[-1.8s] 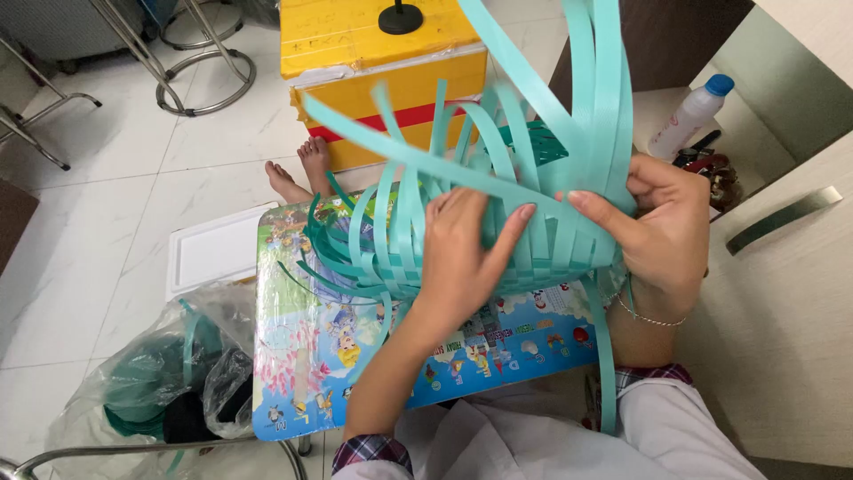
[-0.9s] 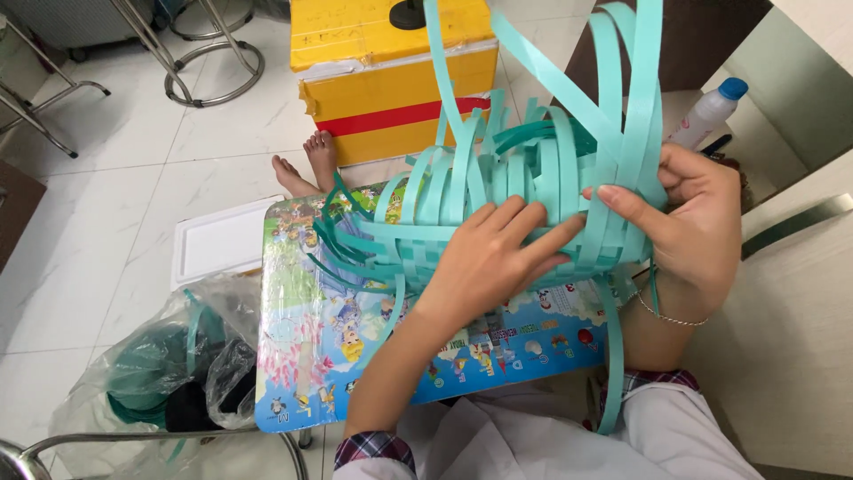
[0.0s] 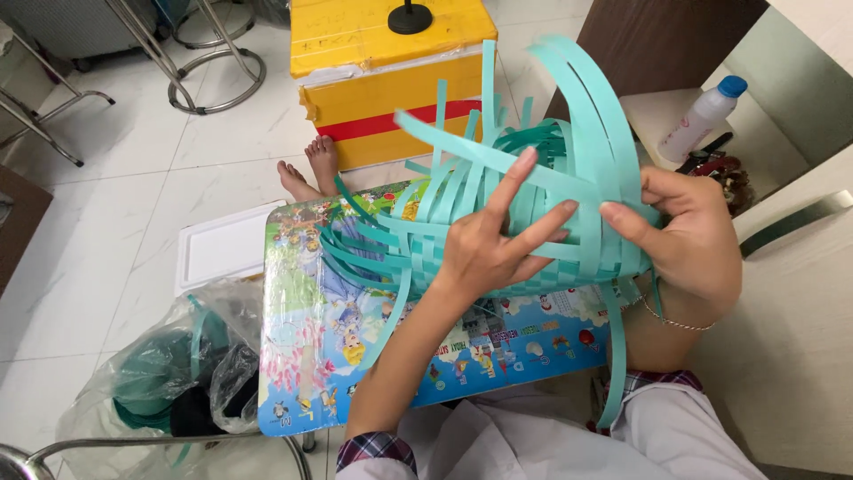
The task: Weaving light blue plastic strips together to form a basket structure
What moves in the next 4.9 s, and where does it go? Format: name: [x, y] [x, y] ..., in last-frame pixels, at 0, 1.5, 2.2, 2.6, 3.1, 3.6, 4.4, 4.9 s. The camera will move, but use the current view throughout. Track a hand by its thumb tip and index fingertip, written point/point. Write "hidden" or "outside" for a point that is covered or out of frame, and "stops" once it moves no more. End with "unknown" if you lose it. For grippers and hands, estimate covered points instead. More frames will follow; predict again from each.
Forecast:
left hand: [563, 241]/[572, 203] [547, 249]/[565, 234] [575, 299]/[567, 260] [562, 229]/[540, 207] [541, 220]/[522, 210] [539, 228]/[520, 219] [518, 232]/[501, 236] [495, 215]/[481, 207]
right hand: [604, 207]/[609, 210] [597, 255]/[578, 213] [614, 236]/[611, 227] [627, 223]/[614, 213] [640, 211]/[626, 208] [594, 258]/[608, 218] [613, 193]/[633, 159] [595, 227]/[615, 205]

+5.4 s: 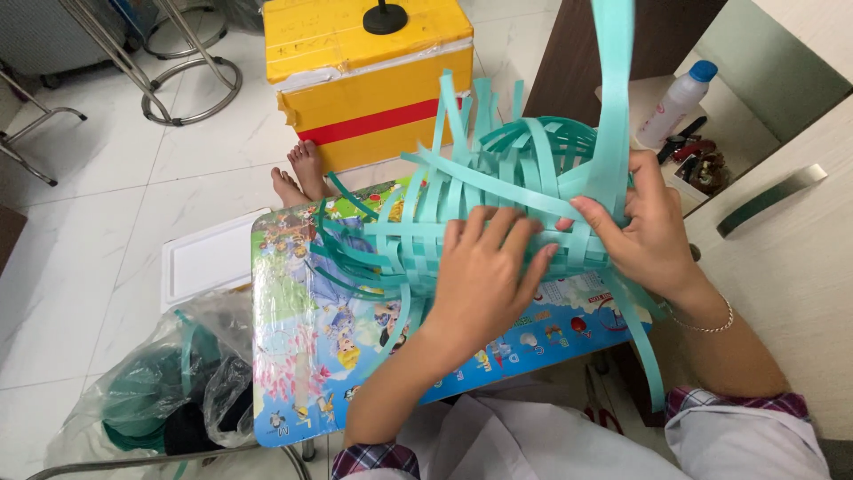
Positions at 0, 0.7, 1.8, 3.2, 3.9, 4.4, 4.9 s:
light blue woven plastic strip basket: [509, 213] [517, 210] [507, 211] [526, 192] [514, 196] [522, 200] [525, 199]
left hand: [553, 249]/[537, 235] [566, 224]/[548, 204] [530, 244]/[520, 237] [579, 242]/[575, 234] [579, 270]/[579, 268] [557, 227]/[540, 204] [562, 228]/[546, 207]
right hand: [575, 201]/[602, 173] [585, 185]/[617, 147] [561, 213]/[581, 157] [600, 180]/[613, 126] [577, 189]/[591, 130] [573, 227]/[584, 145] [575, 203]/[588, 142]

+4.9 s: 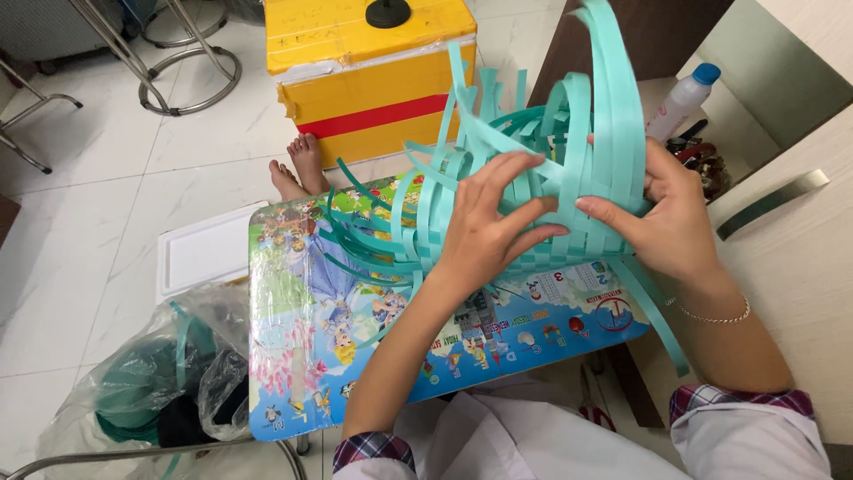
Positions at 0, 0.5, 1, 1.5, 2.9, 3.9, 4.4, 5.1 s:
left hand: [567, 227]/[551, 206] [570, 232]/[548, 217] [575, 234]/[546, 224] [577, 230]/[557, 220] [575, 226]/[558, 222] [531, 234]/[528, 217] [503, 231]/[555, 225] [544, 213]/[515, 211]
right hand: [580, 202]/[595, 141] [594, 194]/[610, 130] [590, 203]/[611, 135] [592, 210]/[613, 135] [597, 206]/[601, 134] [574, 212]/[587, 149] [574, 200]/[587, 146] [580, 197]/[598, 150]

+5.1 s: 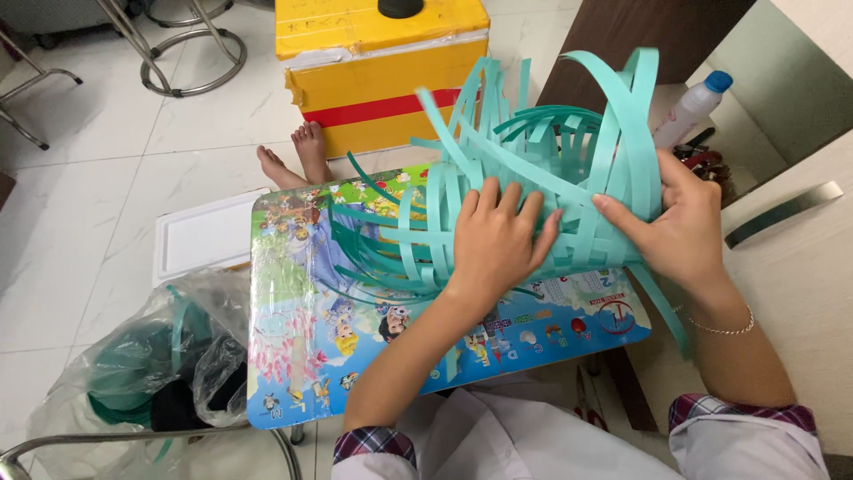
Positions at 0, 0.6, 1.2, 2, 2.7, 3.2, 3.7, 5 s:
light blue woven plastic strip basket: [536, 200] [545, 192] [546, 194] [545, 194] [551, 192] [547, 192] [549, 193] [549, 223]
left hand: [560, 212]/[530, 208] [582, 221]/[568, 205] [575, 219]/[571, 190] [543, 221]/[536, 208] [543, 228]/[536, 216] [528, 234]/[537, 225] [552, 216]/[526, 196] [557, 236]/[537, 232]
right hand: [598, 198]/[619, 151] [616, 174]/[636, 132] [597, 203]/[606, 143] [581, 200]/[612, 164] [598, 188]/[628, 146] [600, 186]/[638, 143] [592, 187]/[625, 140] [606, 209]/[618, 137]

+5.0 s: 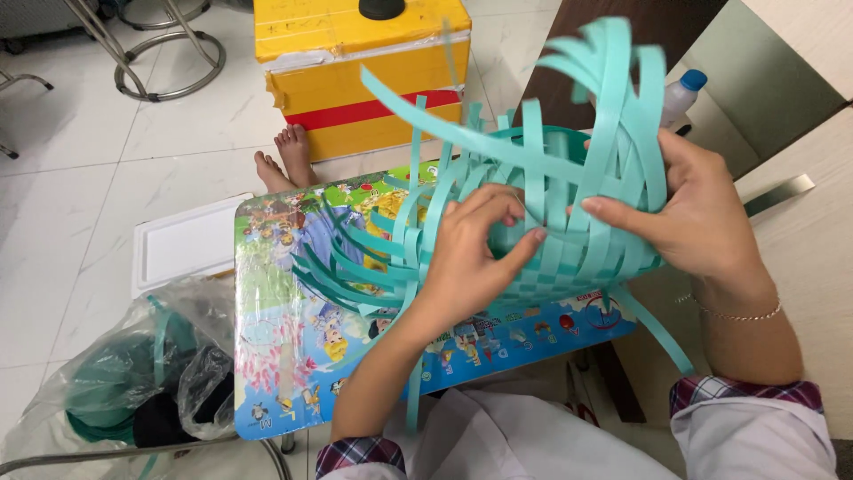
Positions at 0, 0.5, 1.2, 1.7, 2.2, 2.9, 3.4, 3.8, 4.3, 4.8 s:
light blue woven plastic strip basket: [533, 220] [532, 217] [533, 205] [535, 220] [532, 226] [535, 231] [522, 234] [513, 239] [502, 236] [497, 239]
left hand: [541, 232]/[521, 229] [550, 247]/[526, 268] [535, 304]/[569, 296] [543, 224]/[532, 215] [540, 216]/[533, 218] [481, 201]/[492, 198] [439, 258]/[441, 253] [438, 261]/[436, 257] [445, 281]/[443, 277] [472, 303]/[465, 281]
right hand: [587, 205]/[597, 134] [584, 182]/[597, 111] [588, 164]/[604, 90] [593, 223]/[599, 158] [594, 247]/[592, 231] [596, 217]/[592, 183] [578, 192]/[579, 165] [566, 339]/[545, 309] [481, 276]/[492, 262] [483, 269]/[484, 258]

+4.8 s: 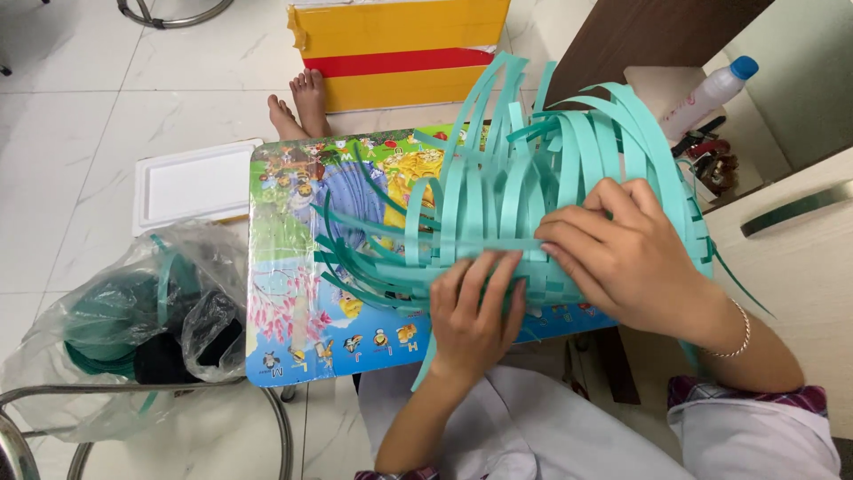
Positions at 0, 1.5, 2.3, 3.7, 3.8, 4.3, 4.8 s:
light blue woven plastic strip basket: [560, 213] [578, 191] [583, 168] [581, 171] [580, 172] [583, 173] [577, 177]
left hand: [520, 279]/[516, 255] [543, 227]/[541, 214] [528, 199]/[523, 177] [547, 227]/[557, 232] [551, 211]/[535, 214] [534, 201]/[528, 197] [529, 198]/[525, 201]
right hand: [543, 245]/[544, 233] [565, 219]/[567, 206] [547, 196]/[549, 181] [560, 188]/[573, 175] [561, 189]/[573, 177] [573, 160]/[560, 170] [575, 181]/[553, 182]

